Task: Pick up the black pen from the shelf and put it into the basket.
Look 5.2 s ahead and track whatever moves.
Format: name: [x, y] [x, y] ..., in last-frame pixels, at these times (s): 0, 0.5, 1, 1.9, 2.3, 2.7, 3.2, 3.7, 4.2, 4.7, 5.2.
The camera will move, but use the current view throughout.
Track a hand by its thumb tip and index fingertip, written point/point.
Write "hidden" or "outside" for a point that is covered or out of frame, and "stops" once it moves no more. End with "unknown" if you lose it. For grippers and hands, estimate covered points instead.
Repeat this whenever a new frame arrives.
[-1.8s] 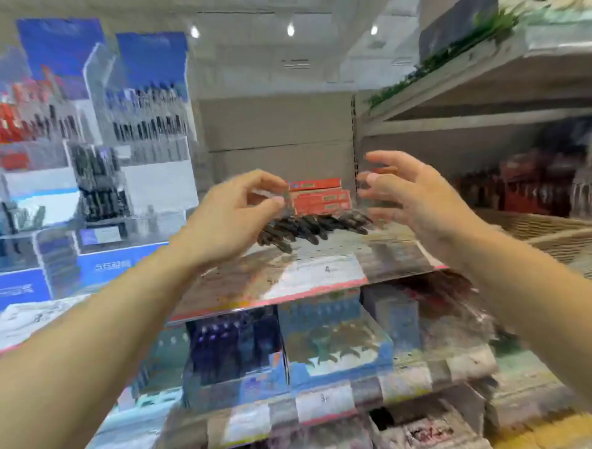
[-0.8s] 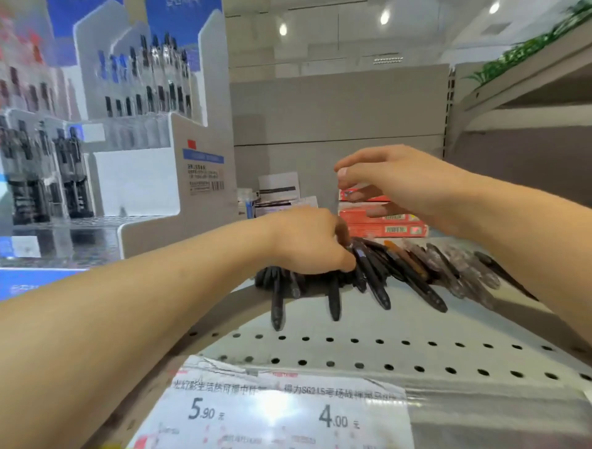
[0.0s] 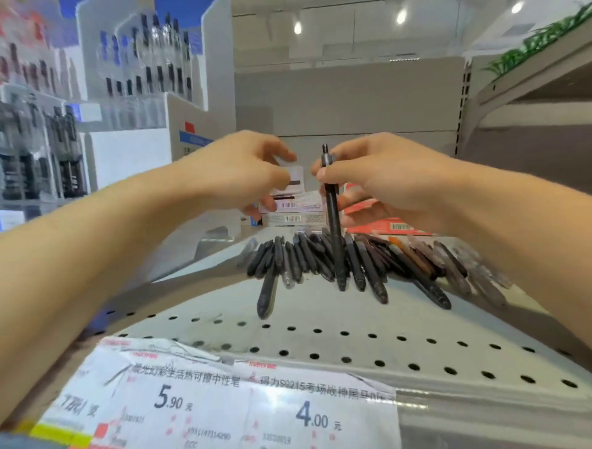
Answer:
bunch of black pens: [334, 218] [340, 212] [338, 214] [346, 211] [353, 211] [335, 211] [345, 212] [343, 214] [344, 217] [342, 216] [349, 216]
clear gel pen: [246, 254] [272, 230] [307, 197] [324, 221] [339, 220] [324, 222] [346, 223] [343, 220] [344, 218] [341, 217] [346, 218]
few black pens: [260, 258] [260, 258] [260, 258] [236, 263] [295, 180] [310, 212] [328, 214] [325, 212] [329, 215] [326, 213] [332, 213]
pair of black pens: [268, 289] [268, 289] [268, 289] [268, 289] [268, 289] [268, 289] [268, 289] [234, 278] [257, 259] [236, 265] [289, 187]
left hand: [288, 178]/[299, 156] [244, 240]/[249, 236] [311, 195]/[324, 186] [260, 248]/[251, 240] [310, 164]/[319, 156] [333, 197]/[335, 207] [286, 253]/[283, 240] [265, 253]/[285, 226] [268, 234]/[277, 207] [261, 251]/[250, 248] [308, 165]/[311, 141]
right hand: [312, 173]/[310, 176] [322, 173]/[322, 177] [322, 185]/[314, 179] [317, 181]/[321, 191] [330, 174]/[326, 178] [295, 171]/[295, 186] [315, 163]/[312, 177] [313, 170]/[313, 188] [307, 175]/[307, 189] [301, 191]/[318, 183] [316, 182]/[321, 176]

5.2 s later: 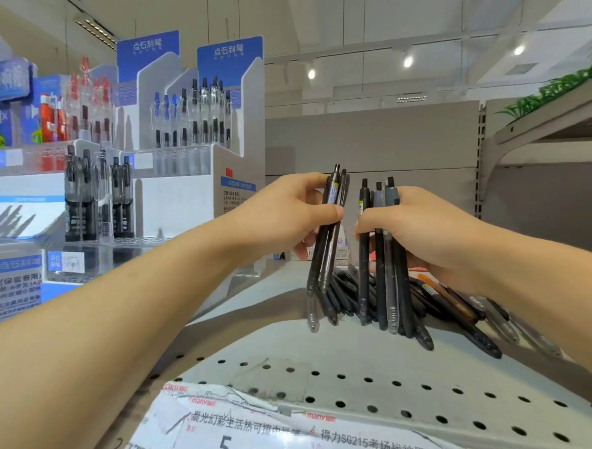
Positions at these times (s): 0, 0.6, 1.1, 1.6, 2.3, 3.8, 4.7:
bunch of black pens: [383, 257] [371, 256] [389, 255] [386, 256] [391, 256] [409, 252] outside
pair of black pens: [328, 231] [345, 253] hidden hidden hidden hidden hidden
clear gel pen: [313, 310] [313, 310] [289, 311] [309, 316] [321, 288] [388, 253] hidden
black pen: hidden [302, 302] [302, 302] [302, 302] [302, 302] [355, 251] hidden
left hand: [340, 207]/[341, 184] [371, 245]/[381, 215] [289, 289]/[279, 277] [314, 271]/[314, 280] [338, 226]/[346, 221] [365, 244]/[363, 237] outside
right hand: [348, 224]/[354, 218] [336, 220]/[332, 212] [355, 224]/[372, 215] [349, 243]/[347, 232] [356, 243]/[355, 239] [367, 234]/[361, 228] outside

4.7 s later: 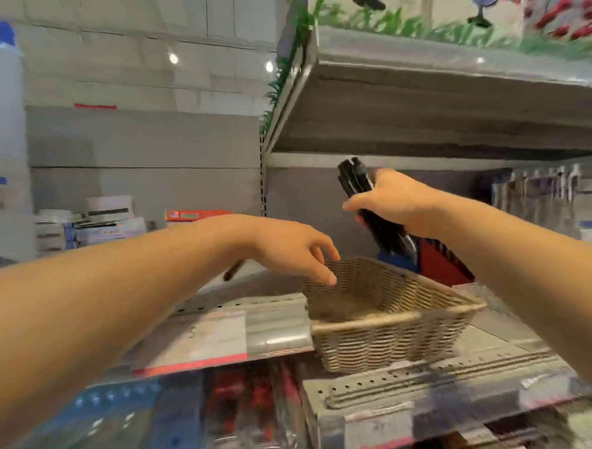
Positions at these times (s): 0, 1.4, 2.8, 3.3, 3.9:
bunch of black pens: [377, 211] [341, 300] hidden hidden hidden
bunch of black pens: hidden hidden [68, 281] [71, 227] [117, 215]
left hand: [337, 280]/[339, 262] [318, 282]/[310, 268] [81, 268]/[65, 277] [74, 223]/[74, 236] [87, 227]/[92, 235]
right hand: [343, 205]/[358, 209] [332, 305]/[305, 279] [102, 224]/[105, 214] [91, 211]/[106, 223] [84, 182]/[108, 205]

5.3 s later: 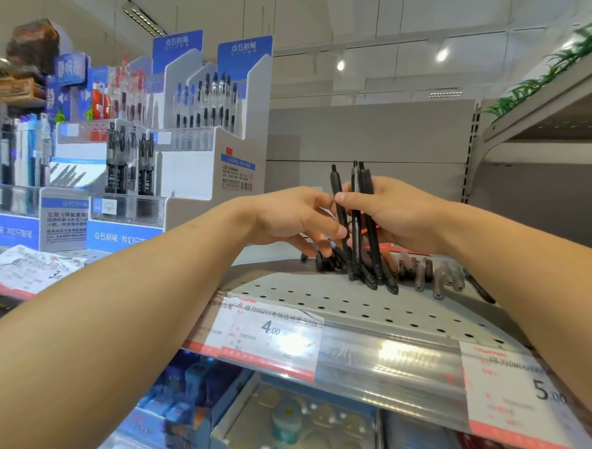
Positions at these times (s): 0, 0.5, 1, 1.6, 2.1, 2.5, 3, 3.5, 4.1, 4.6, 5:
bunch of black pens: [363, 222] [358, 221] [358, 216] [344, 220] [351, 218] [343, 222] [340, 220] [353, 216] [383, 194] [341, 207] [337, 218]
black pen: hidden [307, 250] [295, 255] [303, 212] [330, 215] [328, 213] hidden hidden hidden hidden hidden
black pen: hidden hidden [302, 259] [302, 259] [302, 259] [302, 259] [286, 245] [304, 209] [332, 183] [298, 194] hidden
black pen: hidden hidden hidden hidden hidden hidden [295, 265] [295, 265] [295, 265] [296, 268] [291, 236]
left hand: [342, 234]/[347, 224] [316, 202]/[323, 214] [308, 237]/[305, 250] [309, 206]/[313, 201] [322, 230]/[330, 223] [315, 220]/[324, 222] [288, 240]/[289, 246] [300, 211]/[300, 219] [351, 214]/[348, 223] [293, 248]/[285, 255] [305, 195]/[311, 199]
right hand: [332, 195]/[332, 208] [333, 195]/[341, 201] [331, 183]/[338, 196] [315, 202]/[313, 202] [327, 189]/[328, 201] [323, 196]/[328, 197] [321, 198]/[319, 181] [328, 196]/[325, 204] [348, 176]/[348, 185] [313, 198]/[313, 184] [310, 206]/[307, 190]

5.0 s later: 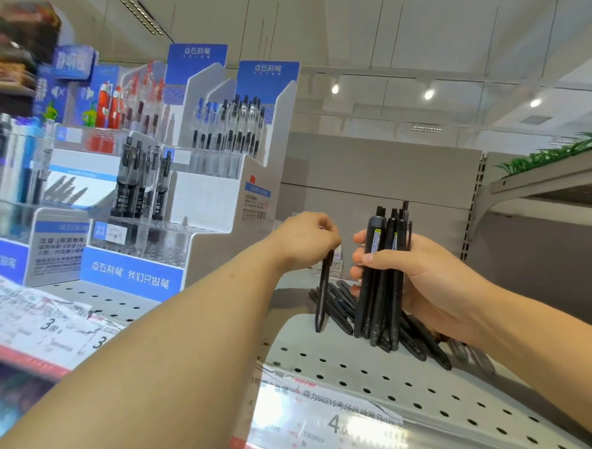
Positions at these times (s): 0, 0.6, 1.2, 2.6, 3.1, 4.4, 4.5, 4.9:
bunch of black pens: [383, 276] [376, 278] [389, 277] [383, 275] [545, 249] outside outside outside
black pen: [324, 285] [355, 274] hidden hidden hidden hidden hidden hidden
left hand: [334, 237]/[339, 241] [362, 223]/[365, 219] [328, 292]/[320, 295] [364, 210]/[368, 224] [402, 268]/[392, 277] outside/[586, 381] outside/[585, 380] outside
right hand: [354, 260]/[349, 240] [347, 257]/[343, 240] [354, 272]/[358, 264] [352, 270]/[348, 252] [501, 232]/[509, 226] outside outside outside/[589, 399]

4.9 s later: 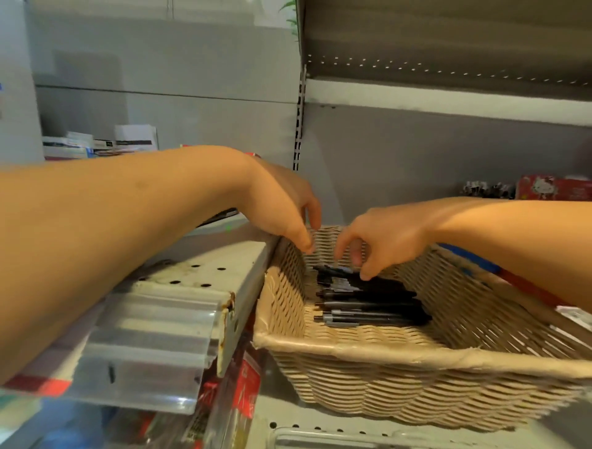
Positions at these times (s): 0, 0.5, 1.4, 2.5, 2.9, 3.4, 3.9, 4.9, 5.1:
bunch of black pens: hidden hidden [54, 222] [53, 155] [38, 145] [73, 154] [79, 156] [55, 149] [65, 153]
black pen: hidden hidden hidden hidden hidden [62, 206] [50, 142] [45, 147] [55, 151]
black pen: hidden hidden hidden hidden hidden hidden [31, 201] [26, 177] [8, 145]
left hand: [315, 248]/[317, 229] [127, 168]/[118, 164] [63, 163]/[83, 169] [36, 100]/[51, 116] [90, 176]/[107, 189] [65, 203]/[87, 202] [50, 146]/[75, 136] [57, 174]/[81, 166] [48, 156]/[64, 145]
right hand: [353, 277]/[328, 258] [197, 170]/[197, 164] outside [24, 134]/[32, 117] [32, 143]/[13, 120] [44, 106]/[39, 127] [45, 115]/[57, 127] [28, 119]/[24, 116] [37, 117]/[40, 119]

